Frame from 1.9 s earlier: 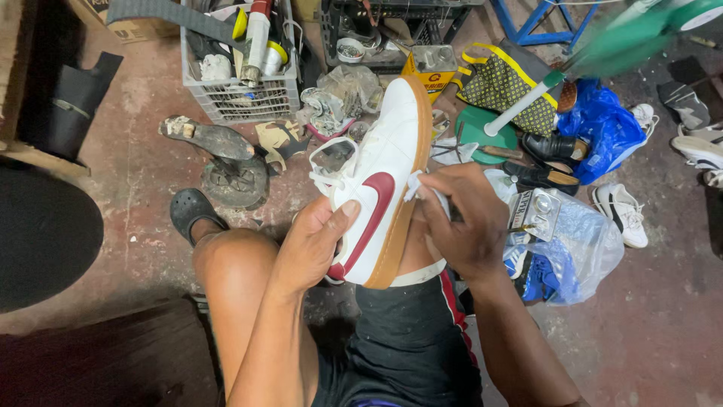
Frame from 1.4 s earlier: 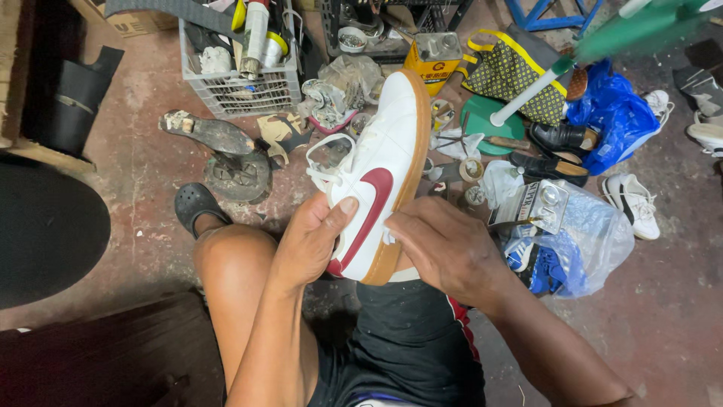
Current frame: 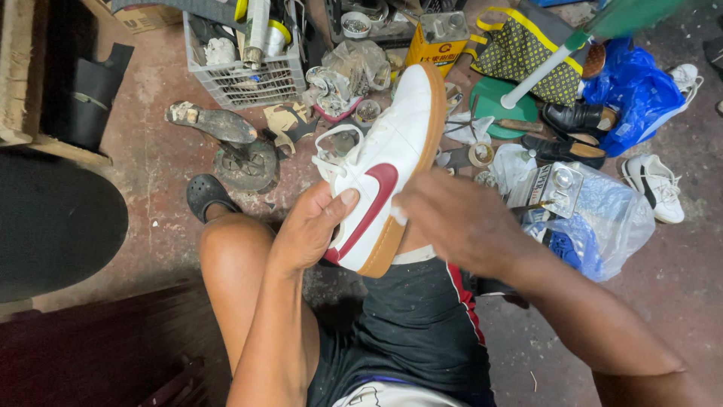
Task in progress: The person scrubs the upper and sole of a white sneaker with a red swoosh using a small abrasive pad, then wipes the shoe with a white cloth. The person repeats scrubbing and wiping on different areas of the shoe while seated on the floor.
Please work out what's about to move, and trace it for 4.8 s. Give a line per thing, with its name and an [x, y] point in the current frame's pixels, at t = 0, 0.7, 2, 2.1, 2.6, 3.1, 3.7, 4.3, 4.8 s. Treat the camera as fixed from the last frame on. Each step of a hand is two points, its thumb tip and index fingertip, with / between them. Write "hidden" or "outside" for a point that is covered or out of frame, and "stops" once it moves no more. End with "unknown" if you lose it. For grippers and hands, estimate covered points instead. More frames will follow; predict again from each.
small white cloth: [399, 214] [406, 202] [418, 181] [407, 204] [392, 241] [394, 228] [397, 214] [386, 233] [384, 239]
right hand: [417, 218]/[400, 197] [424, 217]/[404, 196] [427, 189]/[423, 166] [418, 210]/[406, 190] [406, 239]/[395, 224] [407, 233]/[396, 216] [410, 212]/[397, 202] [402, 234]/[384, 225] [395, 240]/[380, 228]

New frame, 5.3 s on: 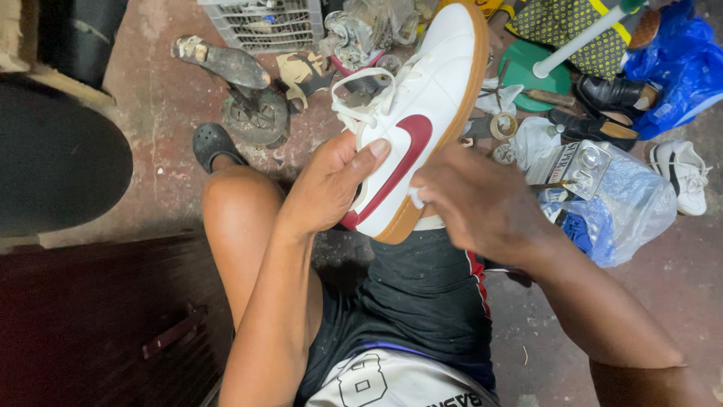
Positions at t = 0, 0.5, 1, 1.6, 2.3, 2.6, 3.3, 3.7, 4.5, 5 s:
white sneaker with red swoosh and gum sole: [419, 121] [419, 123] [423, 124] [413, 128] [416, 139] [413, 139] [417, 136] [415, 137] [404, 136] [402, 138]
small white cloth: [417, 198] [471, 130] [409, 218] [476, 119] [499, 112] [465, 145] [479, 132] [435, 174] [399, 218] [443, 160]
left hand: [383, 144]/[406, 140] [381, 151]/[402, 140] [377, 154]/[398, 146] [370, 162]/[385, 160] [370, 173]/[383, 176] [369, 172]/[382, 175] [369, 169]/[384, 169] [371, 167]/[389, 164] [365, 154]/[388, 151] [363, 152]/[388, 142]
right hand: [425, 198]/[418, 184] [467, 125]/[469, 116] [425, 223]/[412, 210] [479, 120]/[476, 100] [499, 113]/[503, 92] [471, 158]/[469, 133] [478, 143]/[478, 120] [448, 176]/[439, 162] [410, 216]/[400, 206] [442, 162]/[440, 149]

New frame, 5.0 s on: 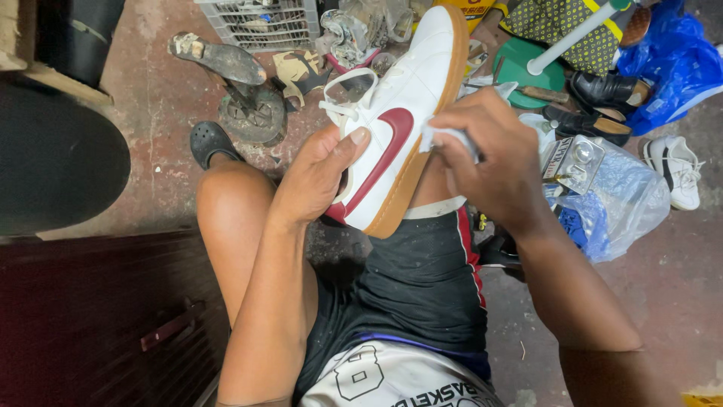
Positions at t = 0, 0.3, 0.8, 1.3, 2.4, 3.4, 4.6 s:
white sneaker with red swoosh and gum sole: [400, 119] [397, 116] [393, 120] [403, 123] [402, 111] [338, 93] [301, 121]
small white cloth: [441, 138] [377, 242] [443, 146] [483, 87] [382, 242] [539, 183] [447, 192]
left hand: [361, 133]/[386, 123] [358, 134]/[381, 126] [354, 141]/[375, 135] [363, 151]/[379, 152] [364, 138]/[385, 138] [292, 141]/[293, 109] [255, 162]/[255, 155]
right hand: [440, 140]/[438, 127] [397, 239]/[380, 232] [422, 148]/[429, 128] [467, 85]/[470, 68] [404, 246]/[385, 236] [545, 186]/[544, 167] [431, 217]/[431, 225]

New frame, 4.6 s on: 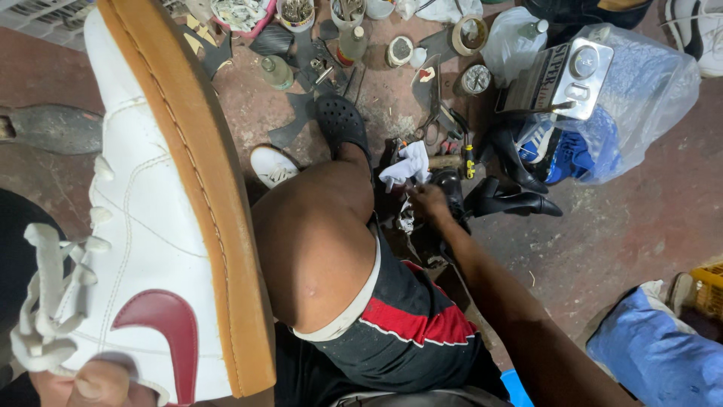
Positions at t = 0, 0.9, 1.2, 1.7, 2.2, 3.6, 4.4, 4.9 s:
white sneaker with red swoosh and gum sole: [169, 215] [203, 222] [162, 231] [106, 256] [123, 243] [141, 234] [176, 245] [204, 217]
left hand: [115, 337]/[122, 299] [134, 353]/[158, 304] [92, 380]/[128, 324] outside/[81, 353] outside/[110, 350] [69, 396]/[125, 316] [127, 325]/[150, 279] [161, 317]/[193, 268]
right hand: [403, 186]/[405, 193] [427, 183]/[422, 191] [452, 201]/[447, 202] [416, 213]/[414, 200] [409, 203]/[409, 195] [424, 158]/[419, 158] [420, 69]/[434, 66] [424, 102]/[432, 105]

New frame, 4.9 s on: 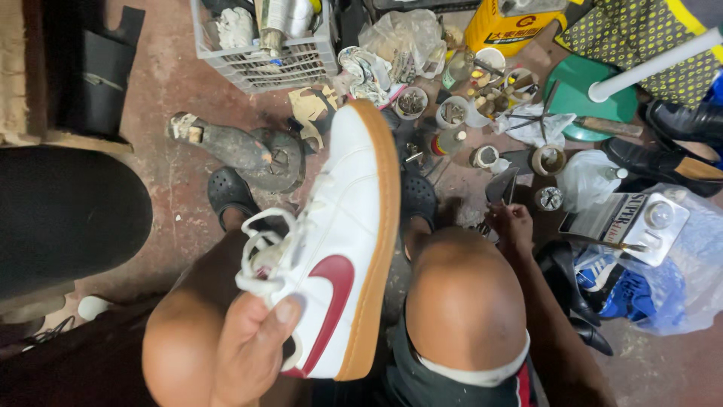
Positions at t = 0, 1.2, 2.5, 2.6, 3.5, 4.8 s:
white sneaker with red swoosh and gum sole: [341, 240] [361, 296] [357, 291] [357, 292] [359, 295] [358, 289]
small red abrasive pad: hidden [433, 331] [422, 291] stops
left hand: [291, 304]/[316, 275] [316, 346]/[349, 315] [341, 356]/[357, 325] [341, 359]/[357, 327] [346, 355]/[362, 332] [342, 353]/[360, 323]
right hand: [499, 203]/[505, 207] [424, 351]/[441, 319] [414, 305]/[422, 296] stops

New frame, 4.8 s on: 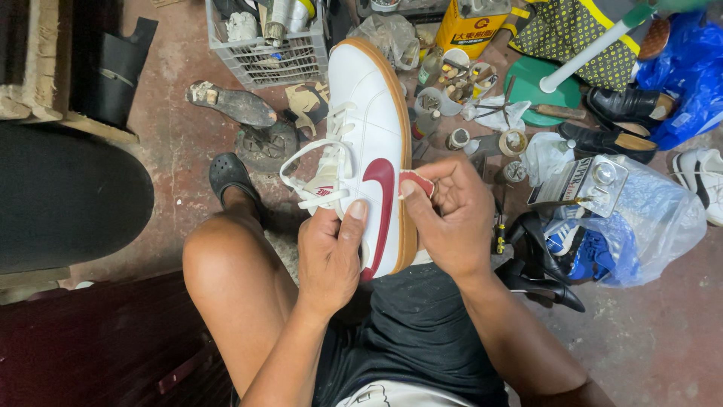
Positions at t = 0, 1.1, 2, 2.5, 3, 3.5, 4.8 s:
white sneaker with red swoosh and gum sole: [369, 158] [369, 158] [377, 158] [378, 164] [382, 163] [385, 165] [390, 167]
small red abrasive pad: [416, 183] [429, 157] [424, 157] [431, 153] [432, 149] [440, 134] [446, 129]
left hand: [359, 204]/[370, 197] [338, 198]/[361, 186] [352, 205]/[369, 196] [355, 213]/[372, 205] [360, 216]/[376, 213] [366, 218]/[376, 219] [374, 223]/[386, 217]
right hand: [409, 187]/[418, 177] [425, 160]/[435, 152] [416, 160]/[428, 156] [421, 155]/[433, 150] [423, 152]/[434, 143] [428, 136]/[434, 124] [438, 133]/[441, 121]

